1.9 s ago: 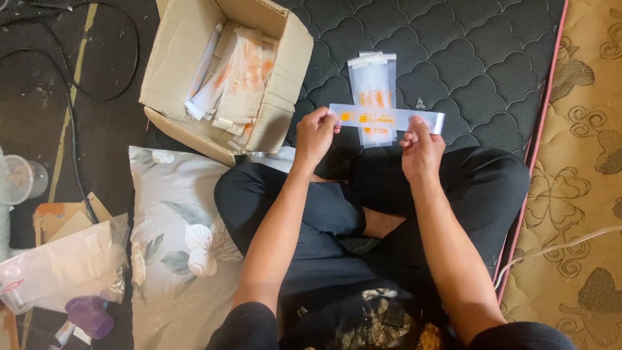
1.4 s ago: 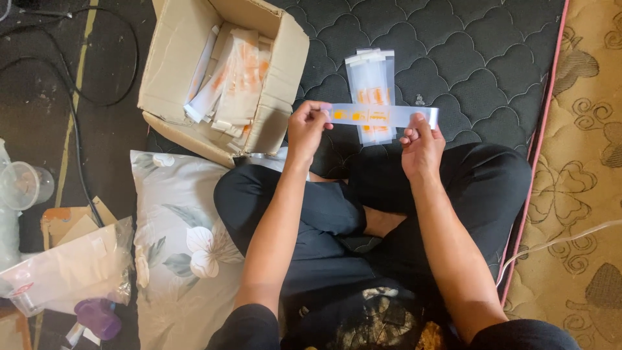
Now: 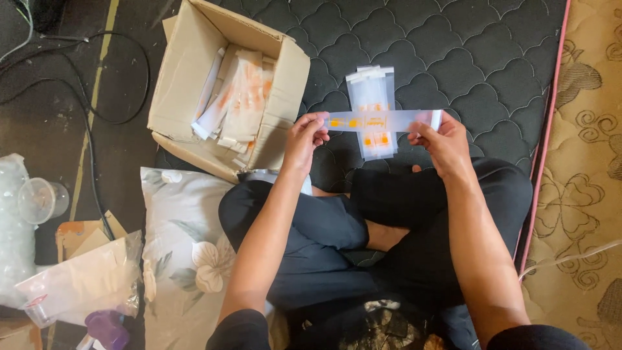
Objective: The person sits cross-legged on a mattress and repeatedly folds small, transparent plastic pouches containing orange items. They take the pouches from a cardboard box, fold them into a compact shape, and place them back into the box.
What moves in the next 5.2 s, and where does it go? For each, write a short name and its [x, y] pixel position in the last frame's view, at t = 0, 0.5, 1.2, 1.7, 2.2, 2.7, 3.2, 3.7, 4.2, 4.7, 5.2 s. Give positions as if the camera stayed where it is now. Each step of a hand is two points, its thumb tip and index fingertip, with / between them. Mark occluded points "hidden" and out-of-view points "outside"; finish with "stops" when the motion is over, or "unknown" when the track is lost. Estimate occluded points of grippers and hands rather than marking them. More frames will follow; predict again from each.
clear plastic pouch with orange print: [381, 122] [398, 139] [364, 154] [344, 154] [345, 141] [342, 143] [342, 144] [367, 152] [373, 151] [352, 155] [338, 154]
left hand: [322, 120]/[325, 114] [352, 164]/[352, 165] [356, 149]/[357, 151] [333, 115]/[335, 118] [329, 104]/[334, 109] [328, 104]/[331, 112] [329, 105]/[333, 112] [346, 149]/[347, 155] [352, 151]/[358, 152] [345, 125]/[348, 124] [328, 115]/[330, 114]
right hand: [417, 125]/[420, 120] [419, 123]/[426, 116] [361, 163]/[371, 135] [344, 193]/[345, 183] [354, 193]/[356, 186] [351, 195]/[354, 190] [349, 197]/[353, 192] [379, 158]/[380, 154] [404, 148]/[379, 141] [364, 173]/[356, 159] [353, 192]/[349, 196]

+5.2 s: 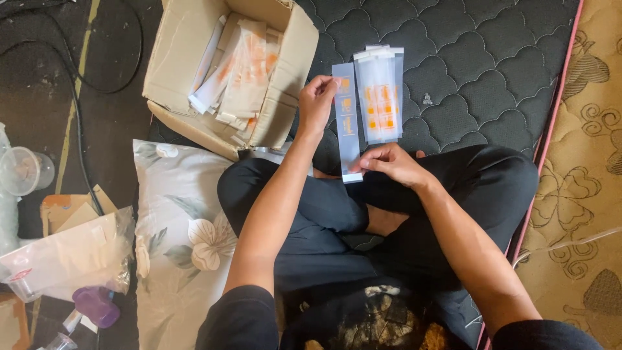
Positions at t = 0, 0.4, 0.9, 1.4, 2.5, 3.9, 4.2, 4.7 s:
clear plastic pouch with orange print: [347, 123] [347, 125] [346, 127] [355, 99] [418, 117] [399, 105] [398, 106] [405, 113]
left hand: [339, 82]/[341, 83] [340, 83]/[343, 84] [341, 86]/[344, 87] [323, 79]/[324, 77] [363, 120]/[369, 121] [339, 101]/[342, 99] [339, 101]/[343, 99] [345, 126]/[346, 129]
right hand: [360, 163]/[355, 168] [359, 162]/[351, 171] [358, 165]/[349, 174] [391, 128]/[396, 121] [406, 111]/[401, 110] [434, 103]/[434, 105] stops

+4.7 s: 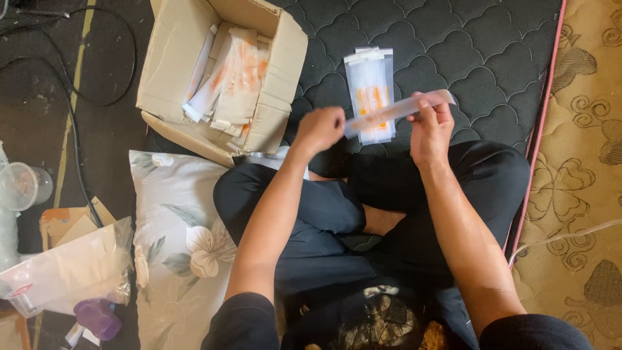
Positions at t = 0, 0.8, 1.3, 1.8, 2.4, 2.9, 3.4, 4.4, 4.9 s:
clear plastic pouch with orange print: [397, 111] [360, 124] [344, 119] [346, 121] [347, 121] [344, 119] [385, 99] [372, 100] [376, 96]
left hand: [338, 126]/[340, 129] [345, 93]/[345, 95] [334, 88]/[334, 86] [337, 89]/[336, 87] [337, 90]/[337, 88] [333, 87]/[333, 86] [347, 101]/[343, 98] [333, 105]/[334, 100] [333, 100]/[334, 96]
right hand: [422, 98]/[423, 98] [362, 142]/[368, 117] [351, 169]/[346, 155] [352, 172]/[344, 158] [351, 173]/[344, 159] [353, 169]/[348, 158] [422, 108]/[407, 109] [428, 99]/[429, 96] [433, 97]/[435, 95]

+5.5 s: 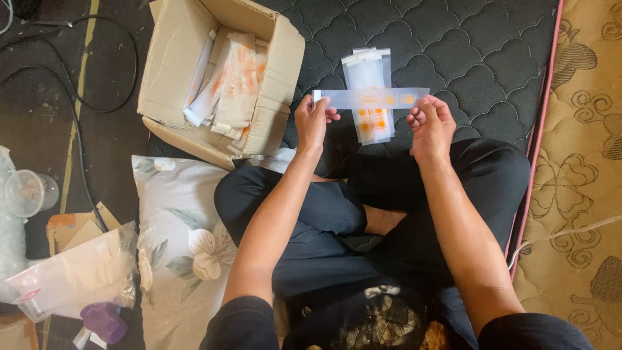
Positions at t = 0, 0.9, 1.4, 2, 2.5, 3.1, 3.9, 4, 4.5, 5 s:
clear plastic pouch with orange print: [371, 98] [365, 98] [388, 120] [367, 123] [344, 132] [344, 131] [342, 131] [342, 132] [372, 134] [373, 123]
left hand: [326, 100]/[328, 100] [321, 99]/[323, 100] [348, 145]/[349, 143] [354, 108]/[356, 106] [332, 90]/[333, 88] [331, 89]/[331, 86] [328, 89]/[328, 88] [327, 89]/[327, 87] [359, 142]/[362, 144] [368, 122]/[367, 119]
right hand: [426, 100]/[428, 97] [417, 102]/[419, 99] [424, 97]/[425, 91] [370, 128]/[376, 113] [350, 167]/[351, 158] [349, 169]/[352, 163] [348, 169]/[351, 169] [349, 169]/[352, 168] [373, 133]/[375, 128] [385, 117]/[370, 118]

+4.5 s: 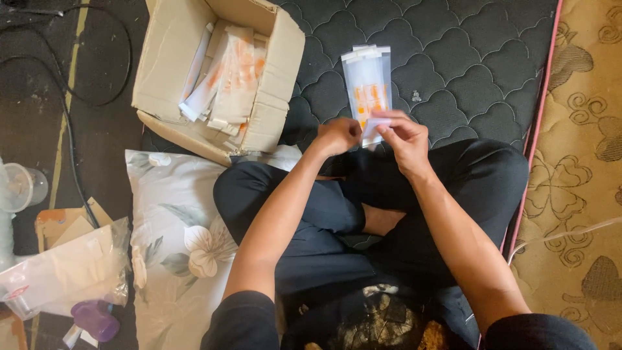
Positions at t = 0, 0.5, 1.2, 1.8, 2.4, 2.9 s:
clear plastic pouch with orange print: [372, 130] [374, 118] [337, 110] [338, 111] [337, 98] [353, 93]
left hand: [358, 138]/[360, 141] [369, 118]/[367, 114] [331, 86]/[332, 87] [332, 86]/[332, 86] [326, 81]/[326, 80] [347, 77]/[334, 67]
right hand: [374, 129]/[376, 124] [387, 113]/[372, 114] [350, 157]/[346, 163] [349, 160]/[344, 165] [348, 144]/[350, 141] [358, 141]/[368, 128]

